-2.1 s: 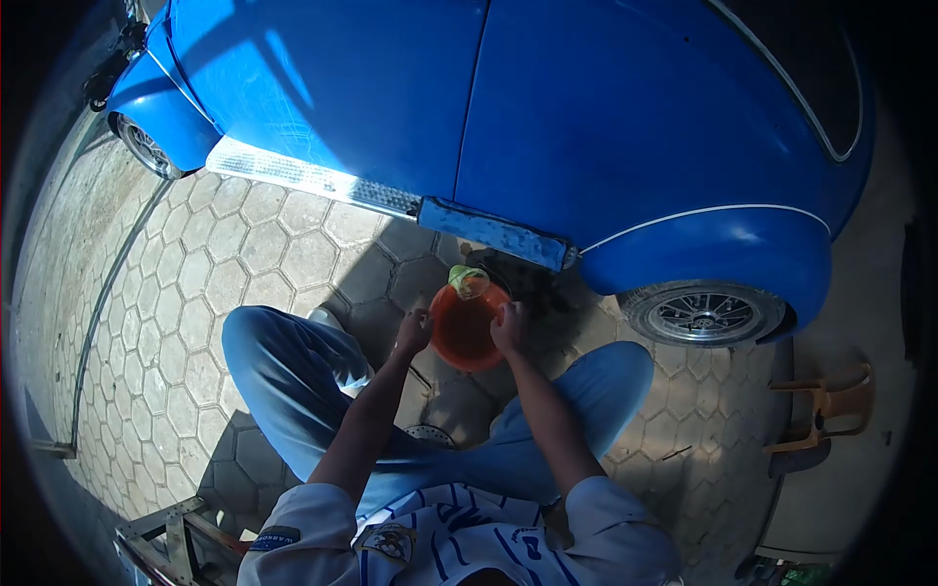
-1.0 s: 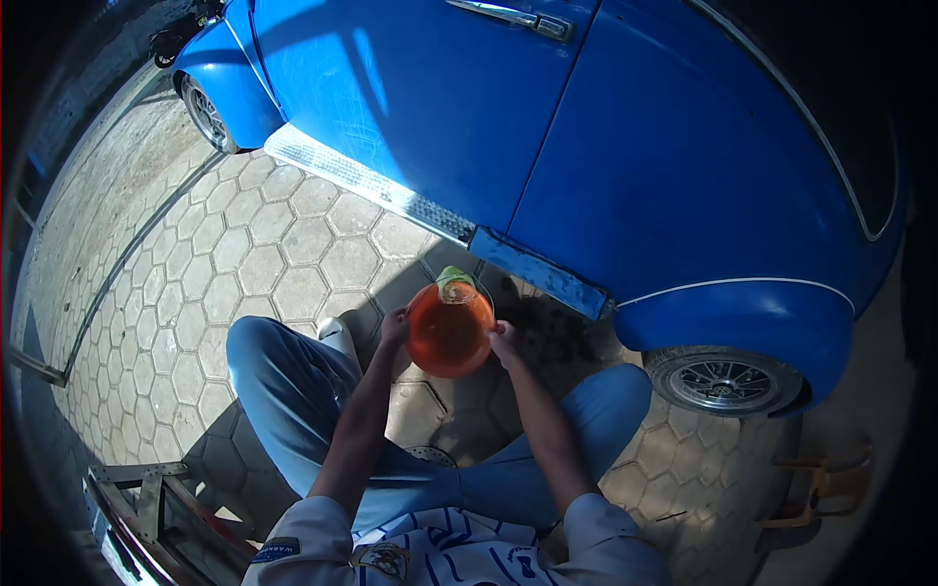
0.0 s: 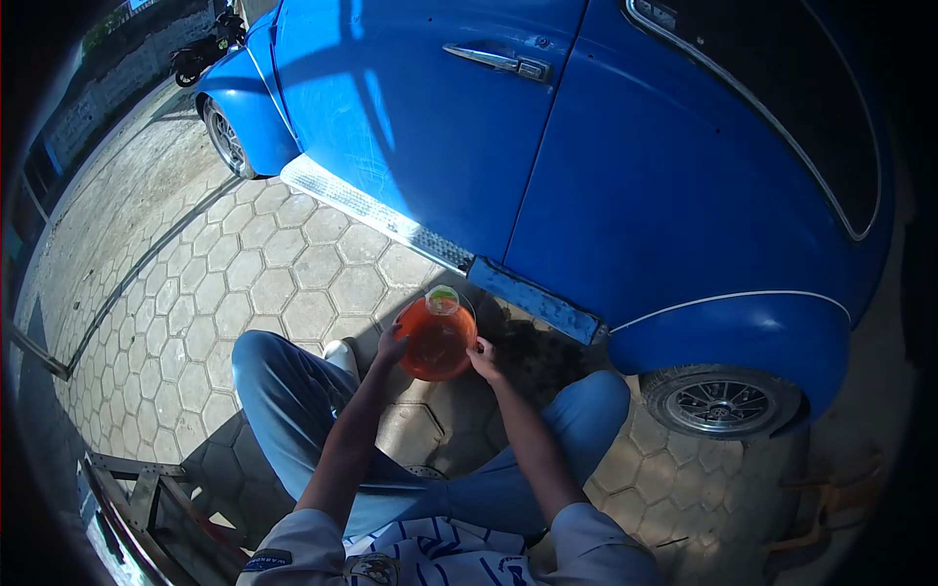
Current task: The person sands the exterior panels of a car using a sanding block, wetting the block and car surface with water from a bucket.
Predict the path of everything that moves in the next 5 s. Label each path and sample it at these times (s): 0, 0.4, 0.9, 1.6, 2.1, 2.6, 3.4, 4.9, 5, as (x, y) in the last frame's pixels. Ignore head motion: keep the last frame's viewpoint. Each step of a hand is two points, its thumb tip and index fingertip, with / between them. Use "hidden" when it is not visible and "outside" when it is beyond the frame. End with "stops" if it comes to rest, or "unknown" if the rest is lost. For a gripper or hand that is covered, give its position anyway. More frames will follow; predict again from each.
metal stool with round disc seat: (425, 473) (425, 473) (425, 473) (412, 524) (378, 497) (295, 392) (282, 365) (325, 363) (325, 363)
left hand: (410, 337)/(400, 323) (426, 349)/(422, 340) (450, 333)/(451, 322) (390, 536)/(369, 523) (346, 504)/(325, 490) (266, 399)/(254, 391) (326, 334)/(332, 317) (443, 306)/(455, 303) (440, 320)/(450, 319)
right hand: (465, 348)/(472, 336) (467, 359)/(472, 345) (459, 352)/(460, 347) (433, 492)/(434, 472) (406, 453)/(404, 443) (312, 354)/(321, 347) (372, 345)/(387, 343) (463, 318)/(465, 320) (443, 319)/(444, 322)

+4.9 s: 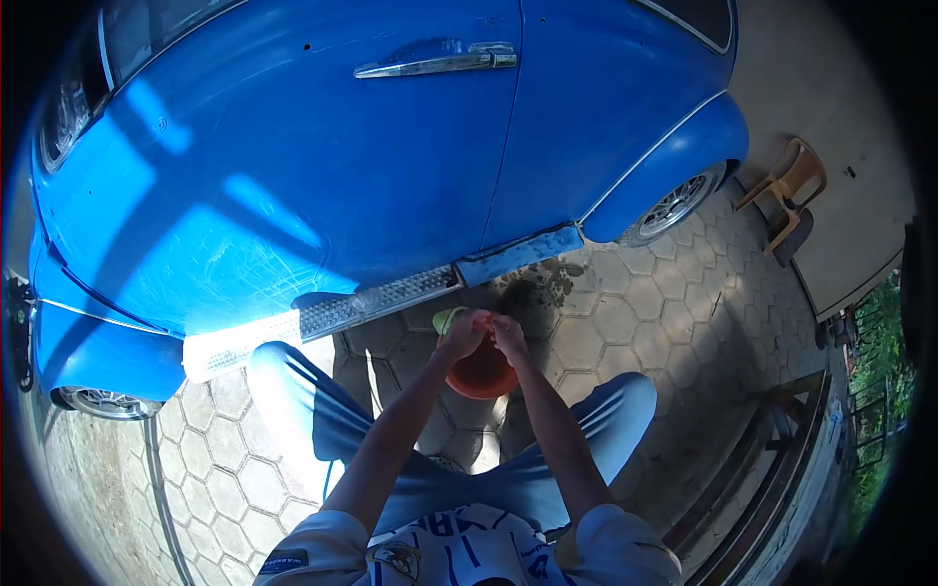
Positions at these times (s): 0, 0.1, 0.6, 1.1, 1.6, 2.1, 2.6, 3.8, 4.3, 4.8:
long blue sanding block: (519, 255) (519, 255) (519, 255) (519, 255) (519, 255) (519, 255) (519, 255) (517, 260) (443, 275) (419, 247)
left hand: (483, 326)/(487, 315) (482, 337)/(488, 329) (483, 365)/(483, 356) (483, 342)/(479, 339) (395, 171)/(400, 153) (414, 70)/(410, 28) (331, 112)/(326, 75) (484, 278)/(492, 250) (411, 293)/(423, 267) (371, 279)/(383, 254)
right hand: (491, 318)/(489, 317) (482, 335)/(480, 336) (478, 362)/(478, 357) (479, 348)/(479, 352) (415, 154)/(411, 154) (437, 45)/(427, 17) (388, 110)/(386, 73) (536, 265)/(533, 234) (474, 279)/(475, 251) (450, 256)/(443, 237)

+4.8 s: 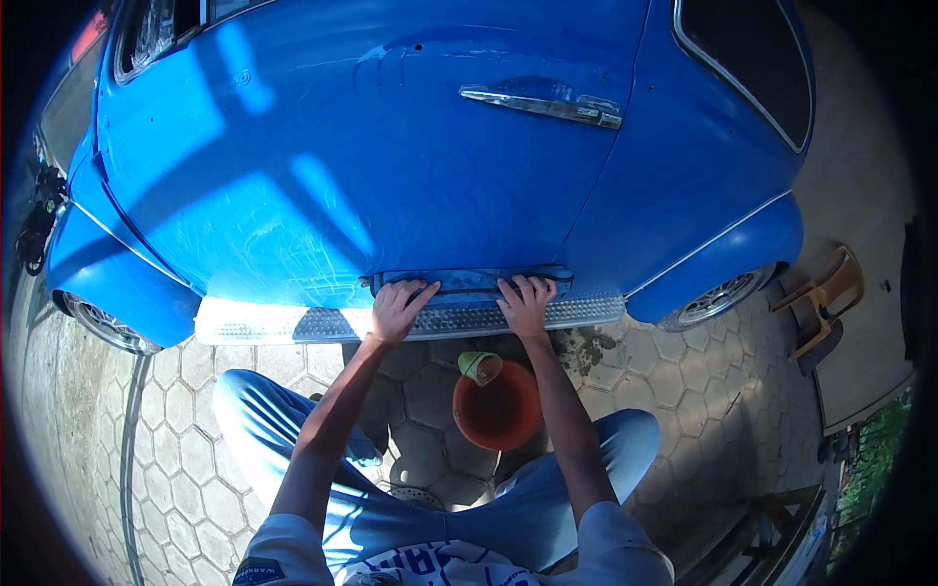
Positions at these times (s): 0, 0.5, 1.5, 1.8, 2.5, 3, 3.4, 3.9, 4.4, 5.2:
long blue sanding block: (469, 284) (461, 136) (563, 228) (657, 158) (348, 130) (361, 74) (617, 55) (572, 6) (450, 19) (382, 1)
left hand: (414, 303)/(434, 282) (382, 161)/(421, 114) (516, 253)/(543, 218) (630, 174)/(665, 150) (291, 162)/(298, 124) (308, 125)/(286, 74) (602, 58)/(607, 14) (534, 8)/outside (389, 50)/outside (329, 35)/outside
right hand: (497, 301)/(497, 281) (500, 175)/(531, 133) (588, 248)/(599, 218) (685, 184)/(700, 147) (401, 161)/(378, 123) (400, 101)/(379, 46) (649, 101)/(663, 57) (620, 45)/outside (488, 48)/outside (421, 25)/outside

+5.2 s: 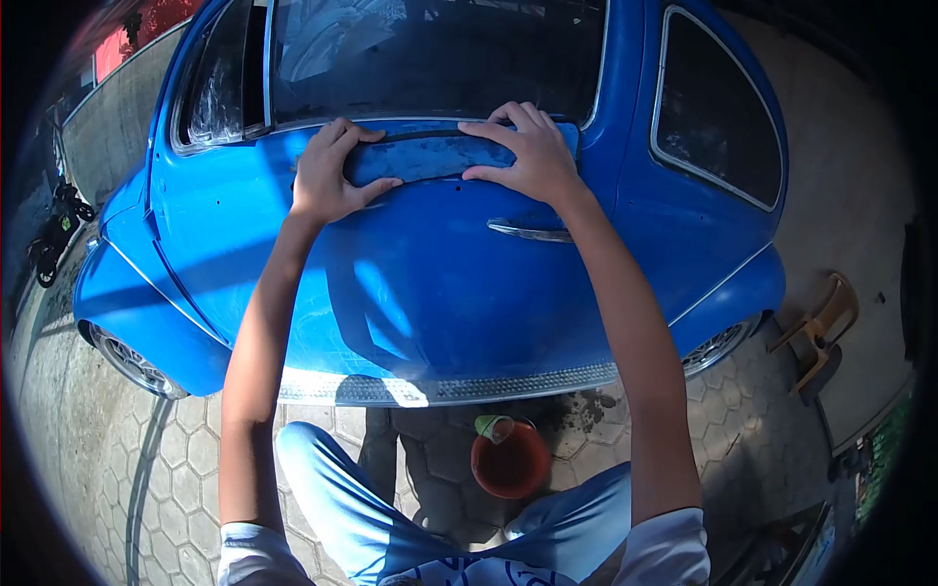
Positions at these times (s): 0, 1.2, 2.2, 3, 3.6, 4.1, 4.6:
long blue sanding block: (434, 155) (385, 161) (377, 220) (428, 365) (482, 313) (527, 256) (520, 263)
left hand: (395, 180)/(375, 135) (337, 191)/(307, 153) (341, 253)/(311, 228) (400, 384)/(401, 365) (443, 336)/(448, 306) (487, 272)/(495, 247) (481, 282)/(492, 254)
right hand: (463, 178)/(463, 129) (386, 183)/(389, 135) (392, 245)/(384, 202) (458, 383)/(447, 362) (526, 329)/(512, 313) (568, 282)/(569, 265) (569, 291)/(572, 269)

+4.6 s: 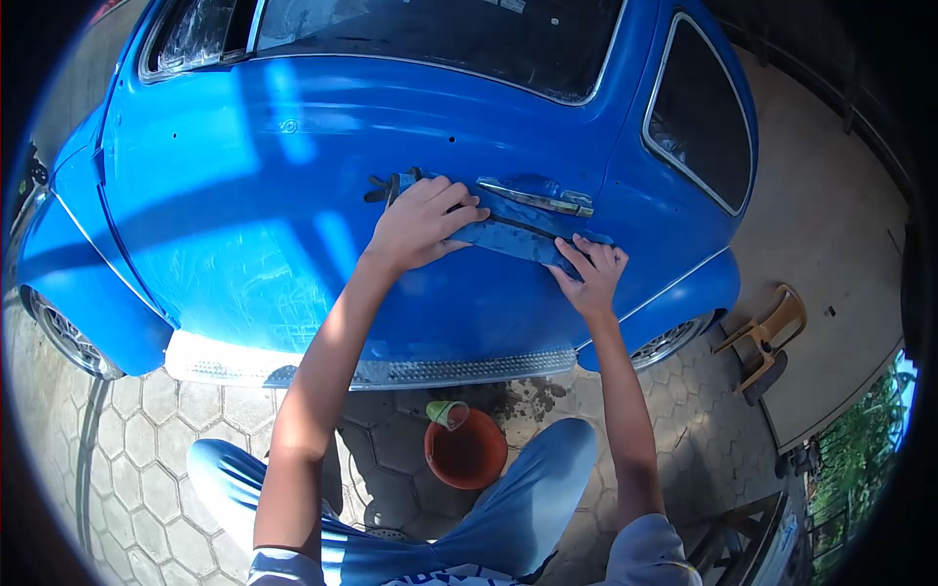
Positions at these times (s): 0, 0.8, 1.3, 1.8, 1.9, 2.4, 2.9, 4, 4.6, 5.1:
long blue sanding block: (507, 229) (436, 140) (645, 171) (610, 157) (556, 129) (244, 118) (388, 95) (485, 115) (375, 98) (573, 143)
left hand: (465, 244)/(483, 213) (356, 165)/(351, 102) (639, 180)/(652, 147) (601, 164)/(617, 130) (542, 132)/(548, 92) (197, 160)/(177, 138) (338, 101)/(310, 76) (468, 105)/(436, 80) (322, 91)/(292, 74) (553, 120)/(542, 95)
right hand: (550, 265)/(558, 240) (470, 170)/(470, 135) (663, 210)/(677, 195) (645, 208)/(666, 176) (606, 189)/(617, 152) (265, 129)/(262, 90) (439, 124)/(447, 78) (557, 108)/(568, 108) (403, 110)/(443, 70) (589, 176)/(624, 150)

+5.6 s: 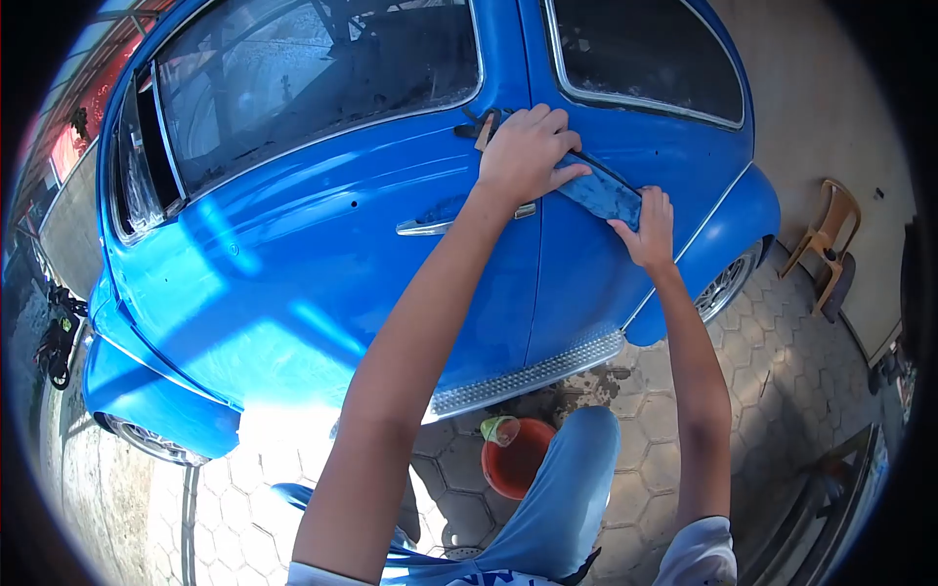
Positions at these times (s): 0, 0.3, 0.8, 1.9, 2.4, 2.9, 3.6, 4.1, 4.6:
long blue sanding block: (575, 174) (484, 145) (241, 221) (424, 157) (270, 211) (270, 212) (260, 229) (288, 223) (295, 246)
left hand: (587, 173)/(572, 146) (474, 136)/(442, 116) (208, 230)/(188, 232) (397, 177)/(363, 142) (225, 225)/(210, 212) (229, 257)/(202, 212) (196, 257)/(180, 257) (201, 261)/(201, 250) (268, 255)/(253, 242)
right hand: (605, 219)/(637, 191) (538, 179)/(570, 139) (269, 230)/(280, 166) (478, 179)/(495, 120) (307, 224)/(319, 161) (321, 219)/(303, 161) (323, 223)/(311, 166) (335, 229)/(325, 169) (341, 240)/(317, 194)

